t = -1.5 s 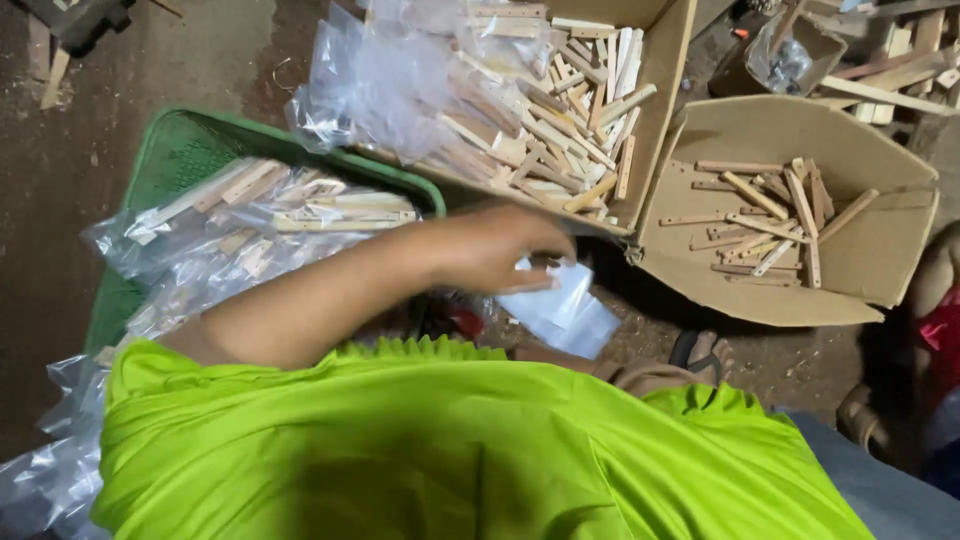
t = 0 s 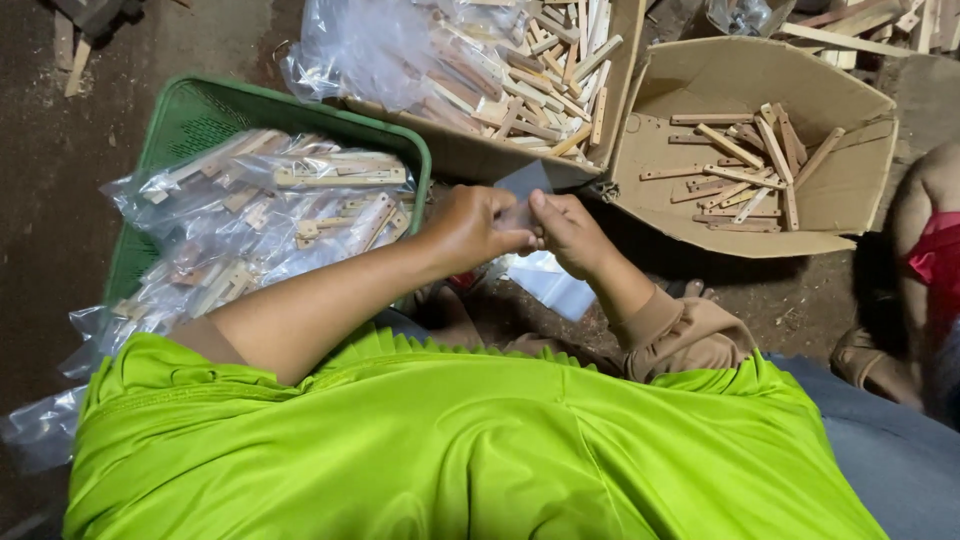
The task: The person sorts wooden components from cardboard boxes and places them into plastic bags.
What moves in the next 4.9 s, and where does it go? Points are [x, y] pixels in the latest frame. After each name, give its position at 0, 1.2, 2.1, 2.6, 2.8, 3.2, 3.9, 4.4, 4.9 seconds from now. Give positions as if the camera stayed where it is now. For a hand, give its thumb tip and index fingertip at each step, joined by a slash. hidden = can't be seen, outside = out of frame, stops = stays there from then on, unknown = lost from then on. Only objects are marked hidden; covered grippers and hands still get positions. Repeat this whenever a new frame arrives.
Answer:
clear plastic bag: [521, 207] [521, 177] [471, 135] [483, 171] [487, 171] [484, 177] [464, 163] [456, 126] [459, 121]
bunch of brown wooden sticks: hidden hidden hidden [693, 178] [700, 108] [596, 124] hidden hidden hidden
bunch of pale wooden sticks: hidden hidden hidden hidden hidden hidden hidden [520, 109] [532, 137]
left hand: [523, 234]/[505, 234] [517, 198]/[506, 172] [460, 121]/[455, 103] [471, 135]/[471, 130] [469, 135]/[465, 134] [479, 126]/[482, 130] [446, 122]/[458, 129] [439, 98]/[451, 103] [433, 92]/[447, 106]
right hand: [529, 194]/[524, 228] [556, 185]/[540, 180] [684, 151]/[684, 165] [648, 183]/[651, 184] [702, 96]/[722, 83] [649, 114]/[692, 62] [528, 65]/[526, 52] [528, 111]/[526, 104] [541, 149]/[538, 139]

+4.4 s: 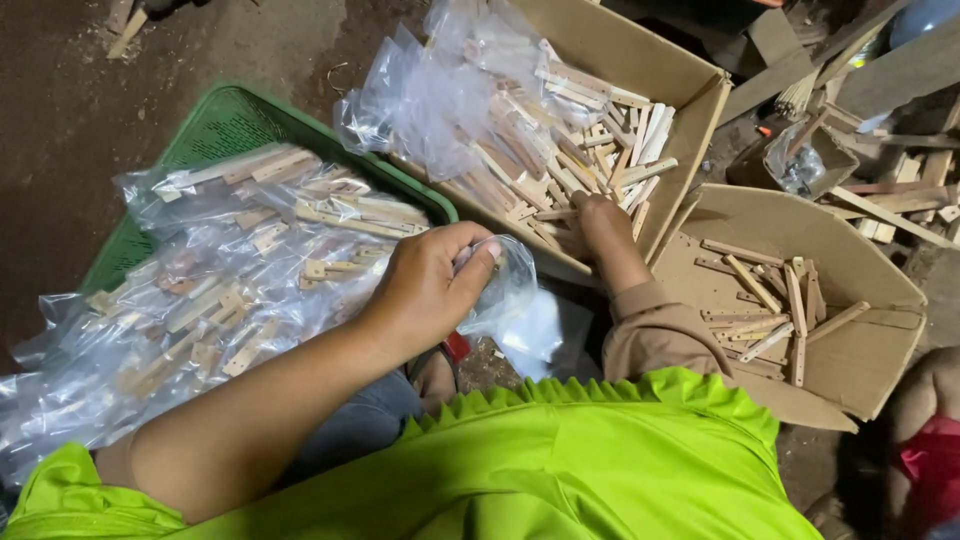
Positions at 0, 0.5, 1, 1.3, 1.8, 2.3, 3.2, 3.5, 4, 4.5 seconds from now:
clear plastic bag: [502, 285] [506, 290] [505, 316] [500, 361] [495, 349] [574, 302] [458, 288] [467, 255] [495, 148] [486, 155]
bunch of pale wooden sticks: [561, 214] [563, 228] [592, 274] [527, 290] hidden hidden hidden hidden hidden hidden
left hand: [492, 255]/[503, 258] [488, 247]/[498, 258] [497, 251]/[508, 256] [523, 288]/[527, 294] [519, 319]/[523, 258] [558, 384]/[565, 353] [441, 250]/[436, 245] [400, 195]/[396, 180] [422, 84]/[418, 88] [418, 102]/[406, 76]
right hand: [569, 220]/[568, 211] [569, 242]/[568, 231] [656, 290]/[660, 266] [518, 347]/[514, 335] [511, 363]/[506, 348] [867, 254]/[874, 244] [545, 309]/[546, 287] [541, 283]/[542, 280] [585, 249]/[580, 242] [542, 341]/[552, 336]

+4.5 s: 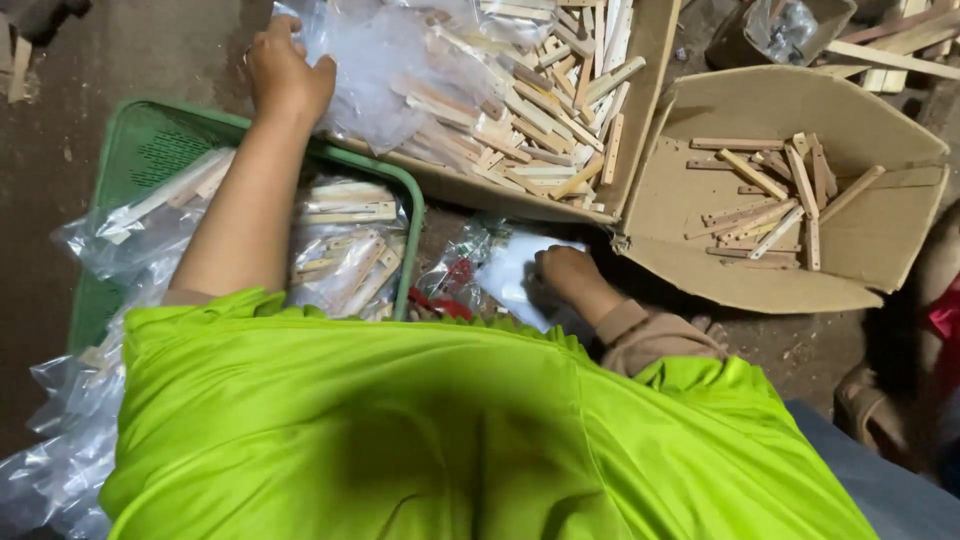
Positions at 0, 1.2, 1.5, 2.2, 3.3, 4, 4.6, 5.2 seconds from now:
clear plastic bag: [415, 102] [394, 91] stops
clear plastic bag: [522, 278] [566, 333] [504, 227] [504, 341] [440, 242] [482, 224] [524, 283] [519, 270]
left hand: [324, 59]/[301, 32] [558, 301]/[569, 288] [399, 240]/[415, 236] [475, 307]/[490, 303] [316, 173]/[318, 163] [357, 160]/[345, 163] [525, 292]/[488, 308] [506, 262]/[511, 272]
right hand: [532, 283]/[541, 276] [628, 377]/[561, 256] [584, 290]/[563, 279] [629, 283]/[515, 260] [545, 284]/[545, 275] [608, 226]/[599, 221] [541, 278]/[538, 295] [545, 294]/[530, 281]

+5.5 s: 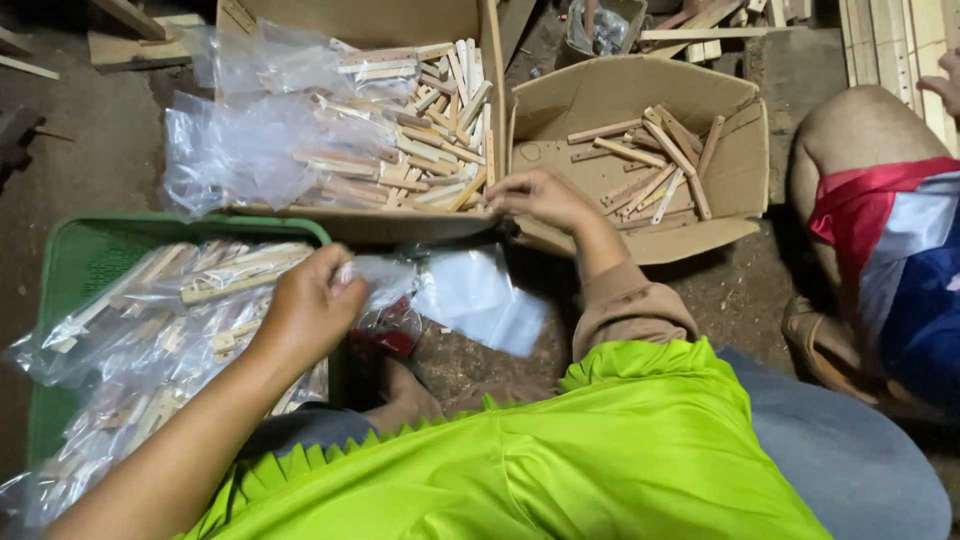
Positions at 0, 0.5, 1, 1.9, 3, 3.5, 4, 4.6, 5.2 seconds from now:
clear plastic bag: [375, 282] [304, 285] [304, 283] [296, 278] [349, 244] [327, 269] [347, 284] [339, 277] [336, 257]
bunch of drilled wooden sticks: hidden hidden hidden [561, 205] [463, 150] [344, 279] [345, 299] hidden hidden
left hand: [359, 287]/[348, 290] [293, 292]/[276, 316] [295, 301]/[279, 313] [276, 320]/[273, 311] [330, 231]/[332, 216] [312, 253]/[328, 252] [338, 263]/[348, 270] [316, 246]/[336, 255] [329, 271]/[327, 235]
right hand: [502, 210]/[490, 203] [651, 139]/[700, 114] [610, 143]/[618, 139] [541, 199]/[571, 185] [492, 188]/[474, 134] [379, 293]/[365, 273] [345, 311]/[329, 289] [452, 207]/[449, 195] [488, 103]/[481, 82]

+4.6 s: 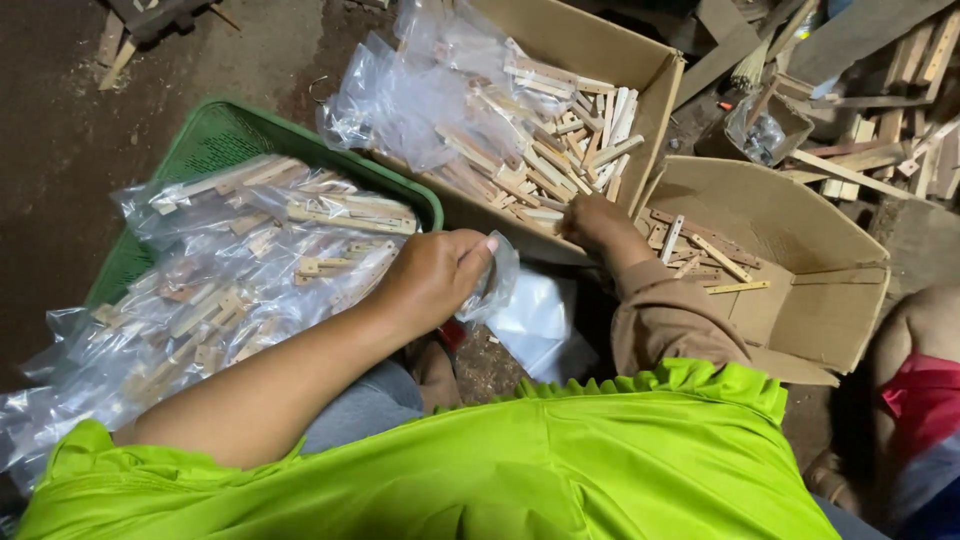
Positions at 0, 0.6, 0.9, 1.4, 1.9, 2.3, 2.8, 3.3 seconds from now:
clear plastic bag: [489, 279] [488, 258] [492, 251] [480, 261] [485, 280] [484, 295] [493, 316] [524, 312]
bunch of yellowish wooden sticks: hidden [607, 156] [598, 153] [620, 155] [515, 268] [498, 283] hidden hidden
left hand: [485, 244]/[492, 257] [480, 269]/[486, 234] [478, 257]/[480, 230] [473, 237]/[476, 238] [494, 243]/[498, 250] [500, 249]/[508, 255] [499, 290]/[494, 292] [506, 315]/[515, 307]
right hand: [564, 242]/[564, 230] [623, 159]/[625, 137] [621, 158]/[625, 154] [629, 169]/[631, 160] [532, 286]/[528, 263] [494, 315]/[492, 290] [512, 342]/[521, 331] [674, 234]/[682, 228]

